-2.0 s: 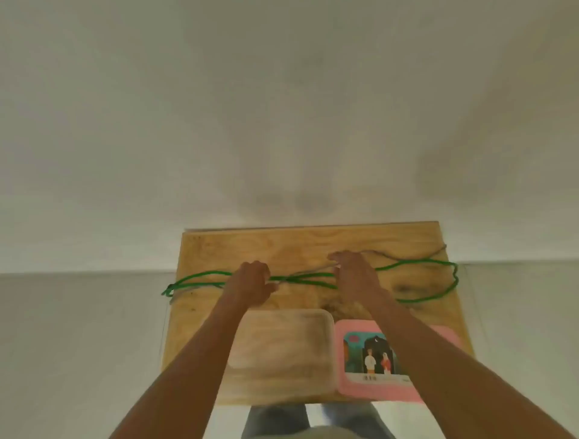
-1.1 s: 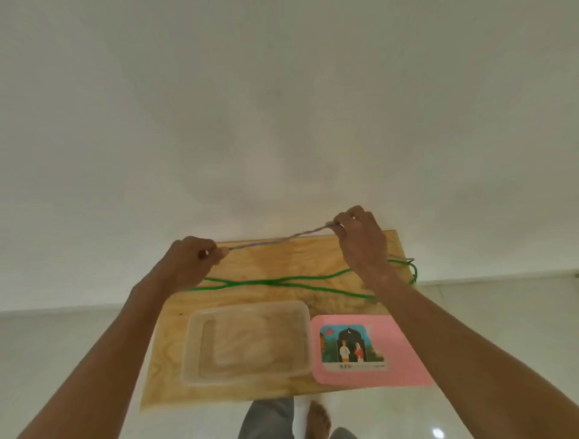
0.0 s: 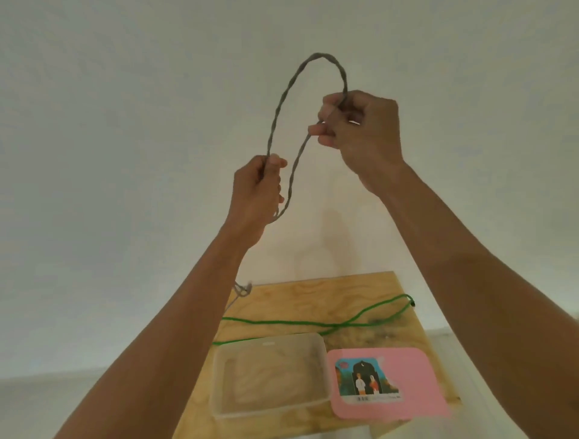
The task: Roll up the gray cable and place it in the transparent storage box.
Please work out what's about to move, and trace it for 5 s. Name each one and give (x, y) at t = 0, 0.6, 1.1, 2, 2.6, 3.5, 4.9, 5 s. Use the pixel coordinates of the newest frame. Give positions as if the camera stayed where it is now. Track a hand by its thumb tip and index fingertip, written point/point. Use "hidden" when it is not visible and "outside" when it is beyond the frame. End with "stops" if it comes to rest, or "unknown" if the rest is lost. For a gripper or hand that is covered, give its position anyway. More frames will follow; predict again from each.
gray cable: (303, 65) (279, 54) (281, 129) (278, 83) (293, 206) (277, 240) (256, 249) (265, 238)
left hand: (274, 156)/(284, 169) (245, 41)/(267, 56) (256, 126)/(269, 125) (245, 230)/(243, 235) (180, 189)/(195, 200) (241, 200)/(253, 216) (243, 148)/(253, 170) (244, 137)/(256, 150)
right hand: (326, 108)/(325, 108) (257, 221)/(255, 221) (238, 218)/(245, 213) (289, 79)/(283, 80) (302, 232)/(291, 235) (239, 164)/(234, 165) (238, 147)/(235, 152) (244, 176)/(237, 178)

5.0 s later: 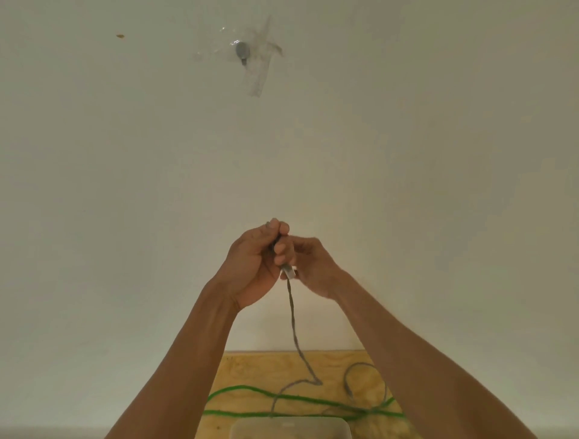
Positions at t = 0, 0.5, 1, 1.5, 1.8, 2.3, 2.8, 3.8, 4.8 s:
gray cable: (292, 312) (272, 250) (280, 249) (254, 238) (268, 260) (264, 230) (261, 256) (252, 221) (251, 220)
left hand: (280, 222)/(289, 233) (262, 229)/(271, 247) (284, 220)/(298, 237) (255, 214)/(265, 226) (266, 228)/(287, 263) (267, 200)/(279, 211) (263, 223)/(275, 261) (270, 221)/(274, 241) (269, 217)/(275, 229)
right hand: (277, 250)/(271, 254) (278, 252)/(269, 251) (284, 246)/(277, 250) (267, 270)/(265, 269) (273, 233)/(274, 225) (268, 258)/(260, 269) (269, 245)/(270, 236) (277, 264)/(269, 265) (272, 270)/(264, 268)

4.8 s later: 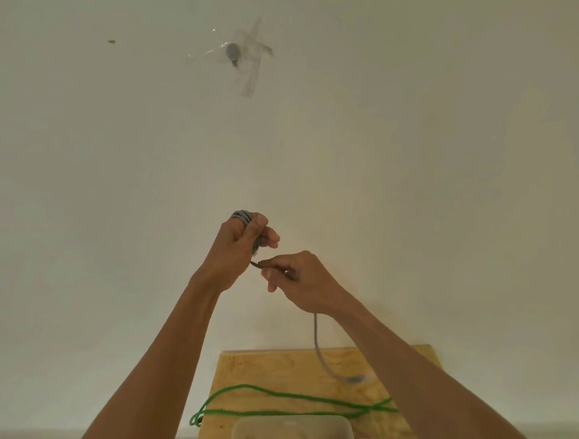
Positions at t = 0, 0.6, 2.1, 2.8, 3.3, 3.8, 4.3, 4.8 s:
gray cable: (246, 220) (271, 260) (263, 252) (280, 257) (269, 256) (259, 260) (256, 262) (260, 265)
left hand: (263, 216)/(270, 229) (265, 222)/(289, 260) (262, 206)/(274, 261) (258, 217)/(261, 254) (246, 214)/(247, 246) (237, 214)/(241, 256) (233, 216)/(239, 256) (235, 228)/(240, 264)
right hand: (267, 269)/(260, 267) (272, 217)/(273, 212) (260, 236)/(264, 240) (270, 226)/(271, 231) (267, 235)/(259, 244) (257, 261)/(254, 242) (260, 261)/(261, 242) (263, 262)/(267, 263)

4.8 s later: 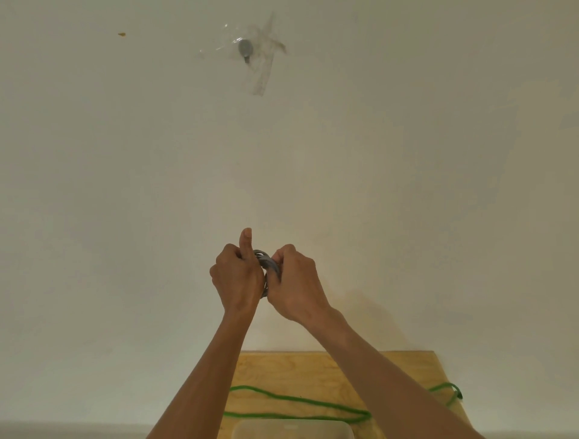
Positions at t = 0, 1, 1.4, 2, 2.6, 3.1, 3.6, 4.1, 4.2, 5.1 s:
gray cable: (266, 267) (272, 271) (275, 284) (280, 290) (273, 295) (269, 285) (266, 277) (267, 275) (267, 277) (261, 275)
left hand: (242, 229)/(246, 266) (245, 236)/(256, 268) (247, 244)/(258, 276) (251, 250)/(272, 276) (251, 263)/(270, 280) (252, 257)/(264, 270) (241, 250)/(264, 263) (238, 249)/(271, 256) stops
right hand: (269, 265)/(273, 266) (278, 258)/(275, 256) (274, 273)/(278, 256) (281, 271)/(283, 263) (277, 272)/(281, 259) (276, 263)/(275, 256) (284, 259)/(286, 256) (275, 259)/(280, 265) (271, 258)/(277, 265) (273, 275)/(263, 260)

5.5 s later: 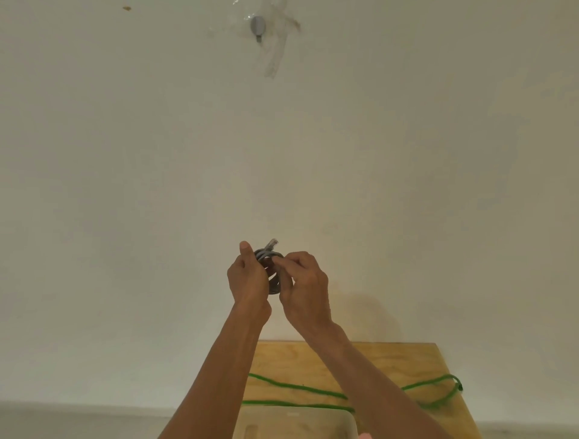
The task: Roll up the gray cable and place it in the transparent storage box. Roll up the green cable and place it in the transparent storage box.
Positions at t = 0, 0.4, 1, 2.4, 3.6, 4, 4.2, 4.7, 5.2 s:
gray cable: (271, 270) (272, 274) (266, 289) outside outside stops
green cable: (314, 390) (314, 390) (314, 390) (314, 390) (314, 390) (314, 390) (315, 384) (308, 293) (287, 245)
left hand: (244, 244)/(269, 253) (249, 248)/(271, 256) (234, 258)/(257, 283) (244, 415)/(245, 398) (257, 367)/(257, 358) (264, 378)/(266, 368) (263, 375)/(265, 375) (260, 294)/(255, 303) (264, 233)/(273, 244)
right hand: (284, 266)/(277, 257) (275, 265)/(281, 252) (273, 282)/(275, 267) (268, 434)/(269, 431) (318, 376)/(314, 377) (338, 394)/(334, 383) (330, 391)/(329, 385) (317, 298)/(317, 293) (269, 301)/(270, 283)

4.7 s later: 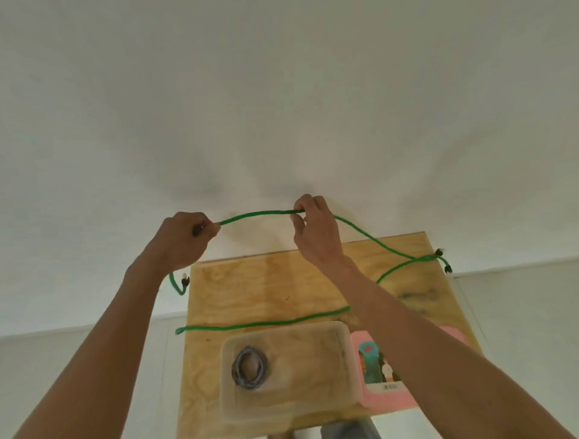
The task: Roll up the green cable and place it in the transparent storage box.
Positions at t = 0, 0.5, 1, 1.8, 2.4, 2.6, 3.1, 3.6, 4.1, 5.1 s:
green cable: (285, 212) (229, 159) (300, 241) (301, 83) (317, 120) (343, 148) (309, 90) (371, 123) (321, 49) (349, 82)
left hand: (216, 222)/(213, 235) (181, 136)/(207, 156) (260, 216)/(284, 245) outside (290, 90)/(303, 156) (331, 78)/(370, 168) (324, 19)/(347, 49) (362, 41)/(398, 141) outside/(351, 40) (383, 1)/(386, 61)
right hand: (297, 214)/(297, 208) (224, 255)/(220, 224) (241, 161)/(253, 164) (292, 167)/(280, 186) (311, 123)/(318, 105) (328, 89)/(334, 61) (326, 171)/(305, 160) (367, 64)/(372, 45) (332, 170)/(310, 164) (331, 173)/(310, 176)

